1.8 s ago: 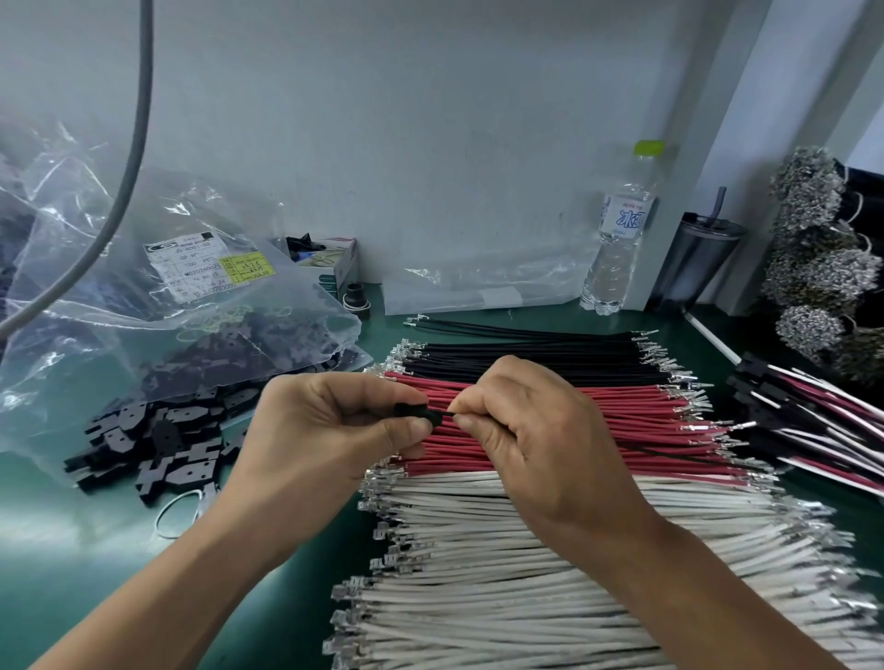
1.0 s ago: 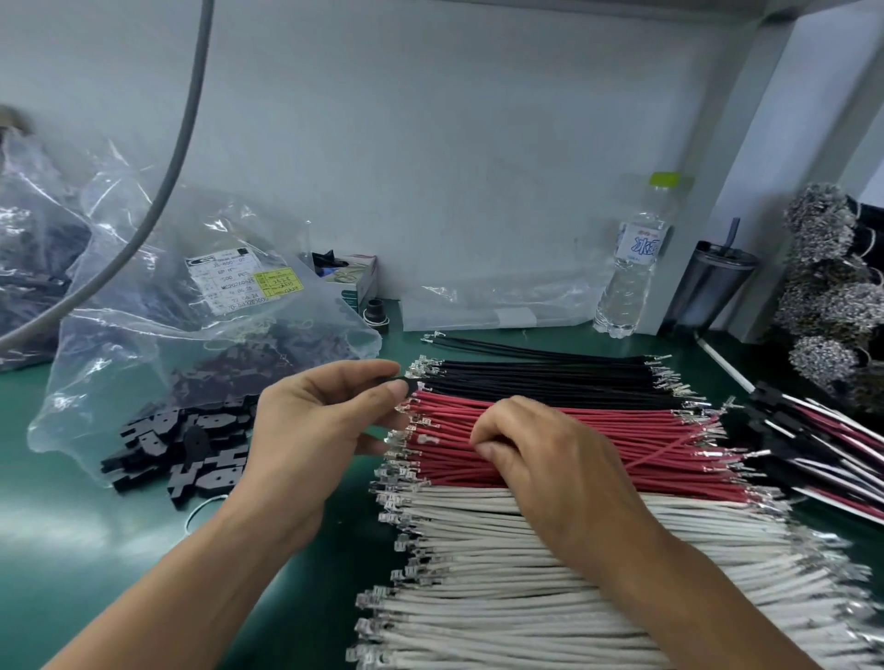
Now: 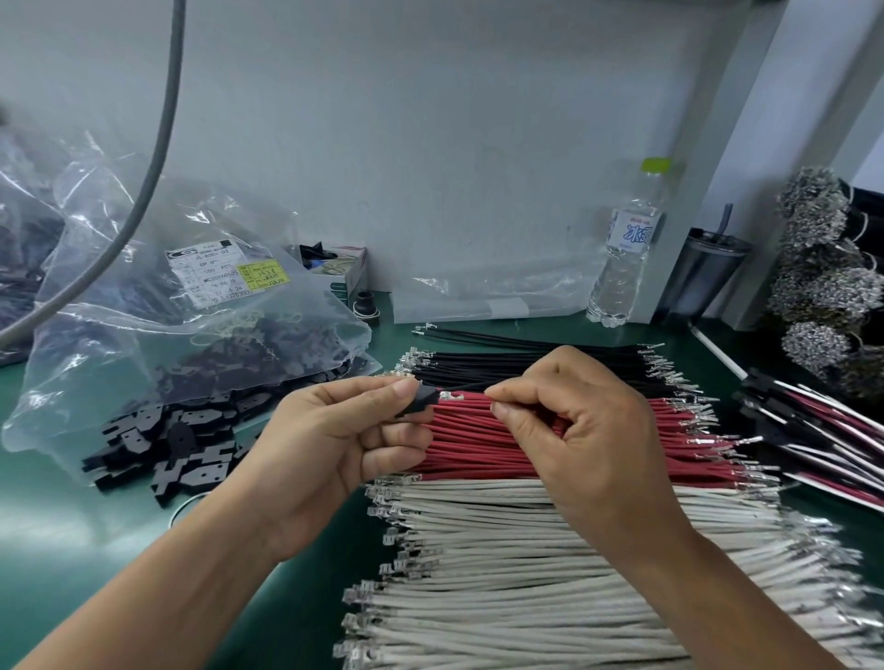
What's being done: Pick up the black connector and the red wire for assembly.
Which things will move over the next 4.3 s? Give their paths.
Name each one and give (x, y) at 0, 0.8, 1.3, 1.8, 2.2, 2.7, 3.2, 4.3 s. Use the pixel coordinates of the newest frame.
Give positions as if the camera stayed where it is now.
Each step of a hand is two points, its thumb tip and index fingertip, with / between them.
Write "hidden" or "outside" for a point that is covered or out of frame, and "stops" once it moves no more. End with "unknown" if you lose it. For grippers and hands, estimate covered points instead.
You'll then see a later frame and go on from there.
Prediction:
black connector: (418, 398) (415, 401) (428, 417) (417, 426) (413, 404) (410, 404) (419, 409) (419, 408)
black wire: (490, 387) (487, 387) (490, 405) (462, 436) (473, 421) (532, 439) (474, 429) (478, 430)
red wire: (481, 398) (476, 400) (470, 419) (458, 433) (479, 417) (573, 439) (478, 432) (483, 433)
white wire: hidden hidden hidden hidden hidden (438, 539) (475, 423) (480, 420)
left hand: (411, 393)/(428, 395) (410, 390)/(429, 395) (427, 399)/(439, 411) (444, 443)/(437, 412) (432, 413)/(427, 389) (423, 420)/(419, 384) (436, 436)/(433, 397) (431, 433)/(425, 395)
right hand: (498, 404)/(488, 396) (492, 406)/(486, 397) (481, 425)/(473, 417) (471, 443)/(470, 448) (444, 513)/(453, 494) (439, 539)/(450, 528) (494, 433)/(487, 427) (500, 423)/(495, 424)

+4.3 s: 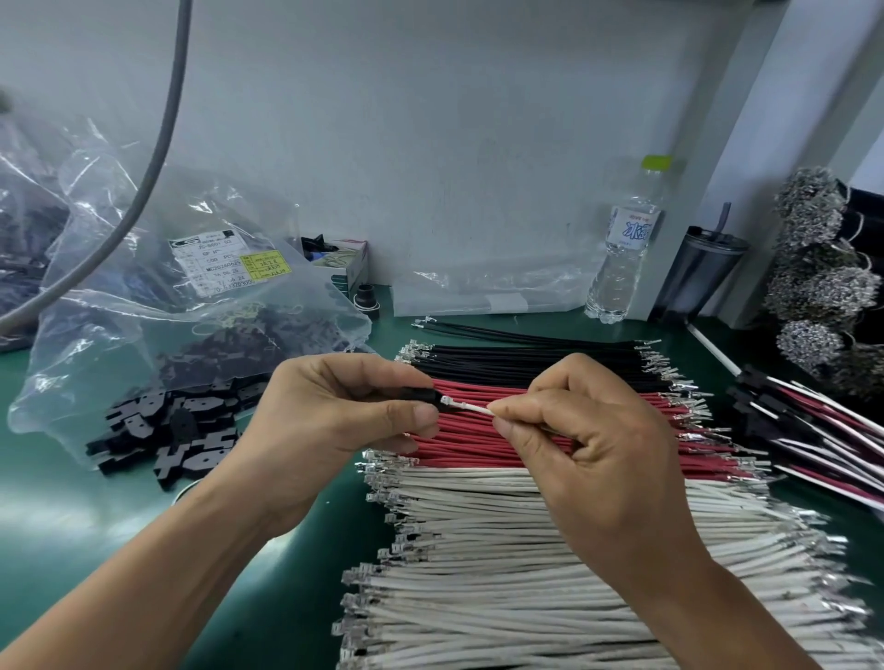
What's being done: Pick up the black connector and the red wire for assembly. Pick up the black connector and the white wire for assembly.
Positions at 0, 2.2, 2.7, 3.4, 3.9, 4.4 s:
black connector: hidden hidden hidden (298, 366) (366, 387) (372, 389)

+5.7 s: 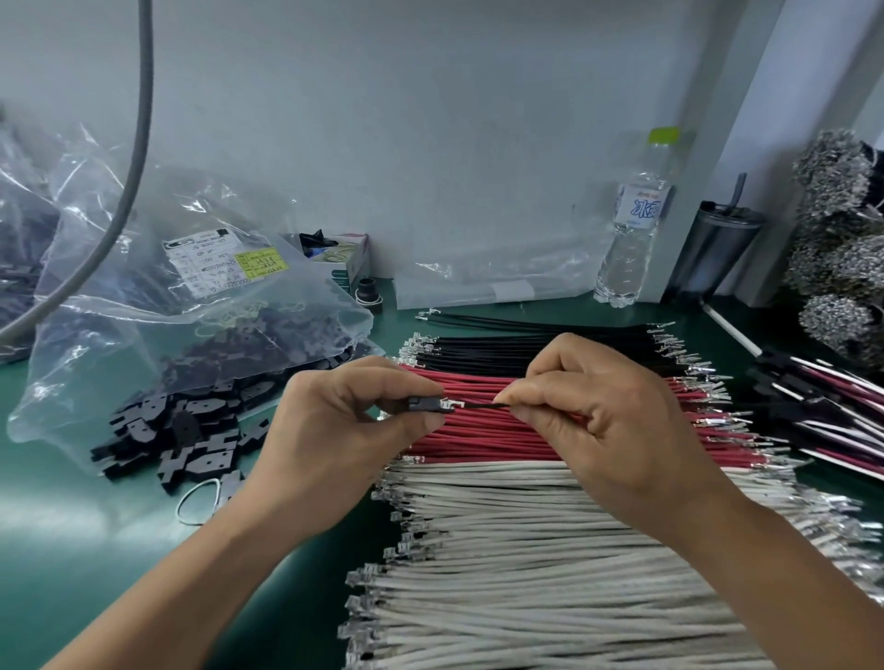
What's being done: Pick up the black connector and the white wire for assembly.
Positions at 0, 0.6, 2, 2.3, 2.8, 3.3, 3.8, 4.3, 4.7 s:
black connector: (420, 405) (434, 422) (394, 366) (379, 351) (380, 354) (413, 385) (418, 398) (413, 394) (412, 394)
black wire: (486, 405) (479, 418) (558, 358) (515, 326) (518, 329) (509, 361) (491, 377) stops
red wire: hidden hidden (455, 409) (472, 378) (473, 392) (480, 382) (491, 385) (725, 441) (727, 430)
left hand: (441, 424)/(443, 392) (446, 436)/(453, 414) (404, 374)/(399, 357) (381, 357)/(379, 337) (374, 360)/(385, 350) (405, 387)/(421, 380) (416, 397)/(436, 395) (409, 393)/(434, 390) (409, 392)/(435, 387)
right hand: (513, 399)/(497, 396) (496, 412)/(482, 413) (473, 414)/(462, 403) (506, 386)/(485, 371) (489, 384)/(481, 389) (508, 384)/(494, 384) (517, 378)/(500, 382) (511, 385)/(497, 386) (511, 380)/(501, 373)

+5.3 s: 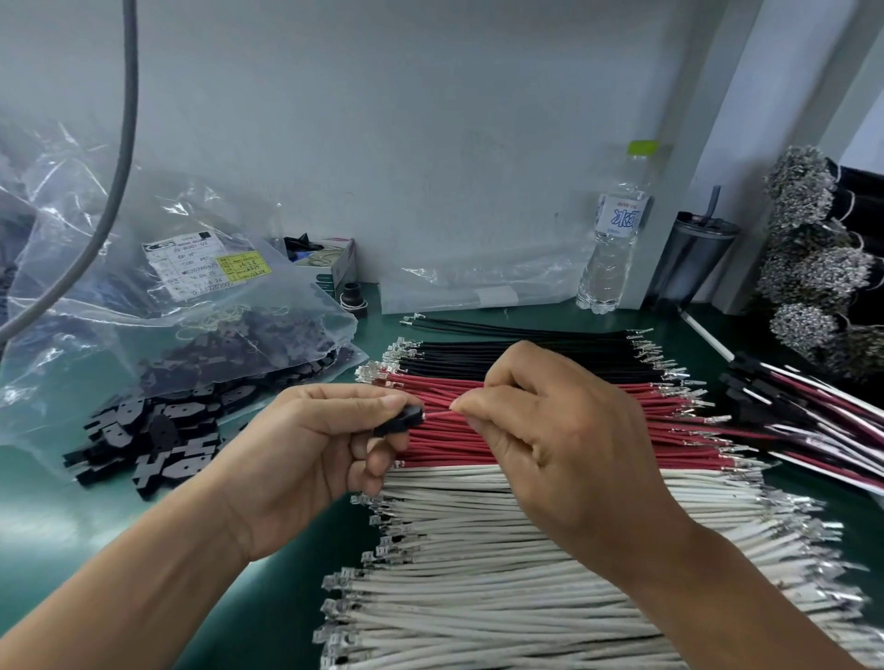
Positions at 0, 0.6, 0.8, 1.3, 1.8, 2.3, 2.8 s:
black connector: (401, 420) (418, 414) (412, 405) (405, 400) (399, 394) (405, 400) (399, 406)
black wire: (456, 403) (457, 424) (477, 417) (463, 413) (466, 413) (463, 413) (458, 422)
red wire: (670, 427) (665, 459) (554, 422) (617, 439) (466, 408) (463, 408) (458, 420)
white wire: hidden hidden hidden (440, 492) (543, 417) (539, 413) (455, 415)
left hand: (408, 416)/(423, 415) (433, 432)/(437, 409) (427, 419)/(427, 401) (420, 414)/(419, 392) (411, 412)/(413, 387) (417, 419)/(419, 397) (414, 429)/(417, 401)
right hand: (473, 402)/(469, 407) (468, 415)/(471, 429) (488, 415)/(494, 410) (454, 481)/(457, 482) (480, 412)/(480, 413) (479, 407)/(482, 413) (470, 423)/(476, 426)

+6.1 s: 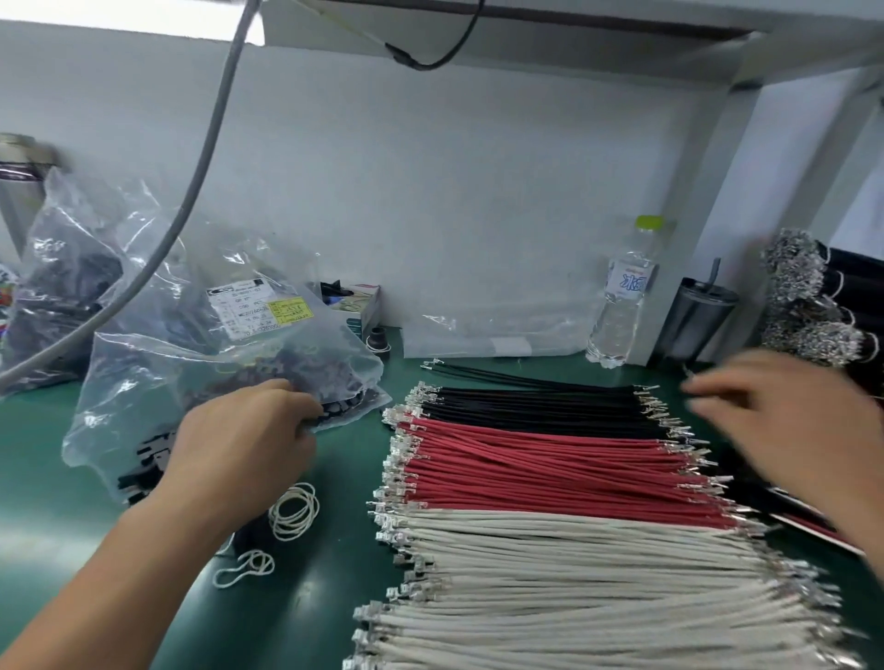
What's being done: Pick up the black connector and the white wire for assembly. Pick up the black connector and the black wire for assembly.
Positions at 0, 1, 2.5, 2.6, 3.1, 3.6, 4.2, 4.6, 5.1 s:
black connector: hidden (374, 411) (421, 426) (422, 429) (434, 442) (439, 450) (443, 452) (437, 426) (406, 412)
black wire: hidden hidden (479, 421) (476, 429) (487, 444) (661, 491) (473, 454) (477, 426) (504, 405)

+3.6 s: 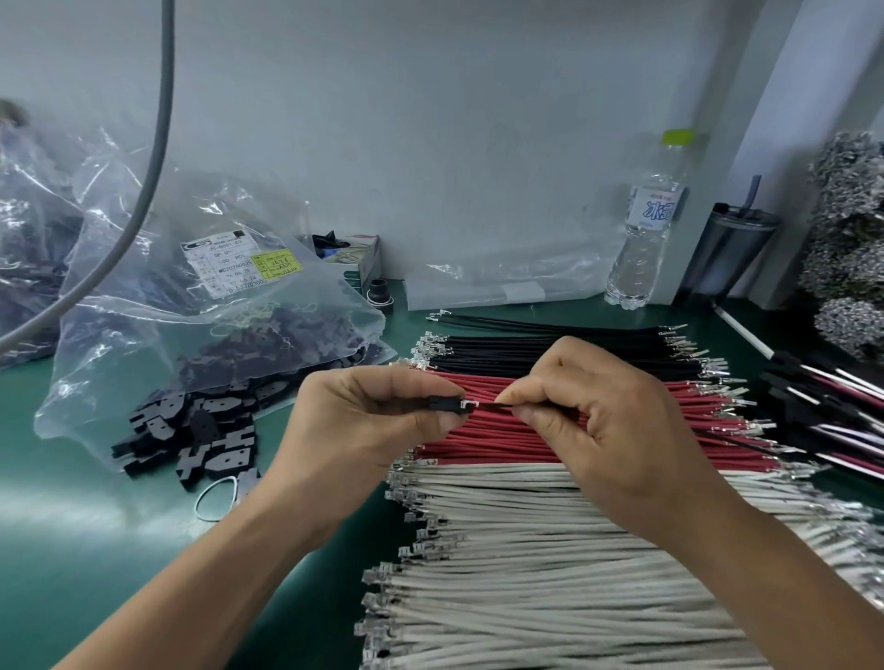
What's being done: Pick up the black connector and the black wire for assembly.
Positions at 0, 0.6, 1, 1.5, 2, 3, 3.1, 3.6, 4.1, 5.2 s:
black connector: (442, 403) (447, 405) (439, 377) (404, 364) (402, 361) (441, 386) (440, 384) (442, 386) (443, 402) (440, 396)
black wire: (698, 435) (482, 405) (484, 375) (514, 350) (537, 347) (508, 378) (509, 376) (514, 373) (501, 394) (549, 417)
red wire: hidden hidden hidden (467, 412) (471, 408) (500, 396) (502, 388) (725, 438) (732, 412) (630, 421)
left hand: (457, 426)/(457, 389) (457, 425)/(455, 387) (444, 392)/(442, 370) (415, 372)/(409, 356) (413, 369)/(405, 353) (433, 380)/(448, 376) (431, 378)/(447, 376) (433, 377)/(453, 378) (442, 388)/(462, 399) (451, 413)/(448, 396)
right hand: (515, 405)/(499, 401) (492, 399)/(489, 403) (511, 364)/(512, 358) (474, 416)/(467, 395) (485, 411)/(468, 392) (519, 398)/(516, 403) (522, 392)/(518, 400) (521, 397)/(520, 398) (519, 388)/(525, 400) (478, 538)/(466, 504)

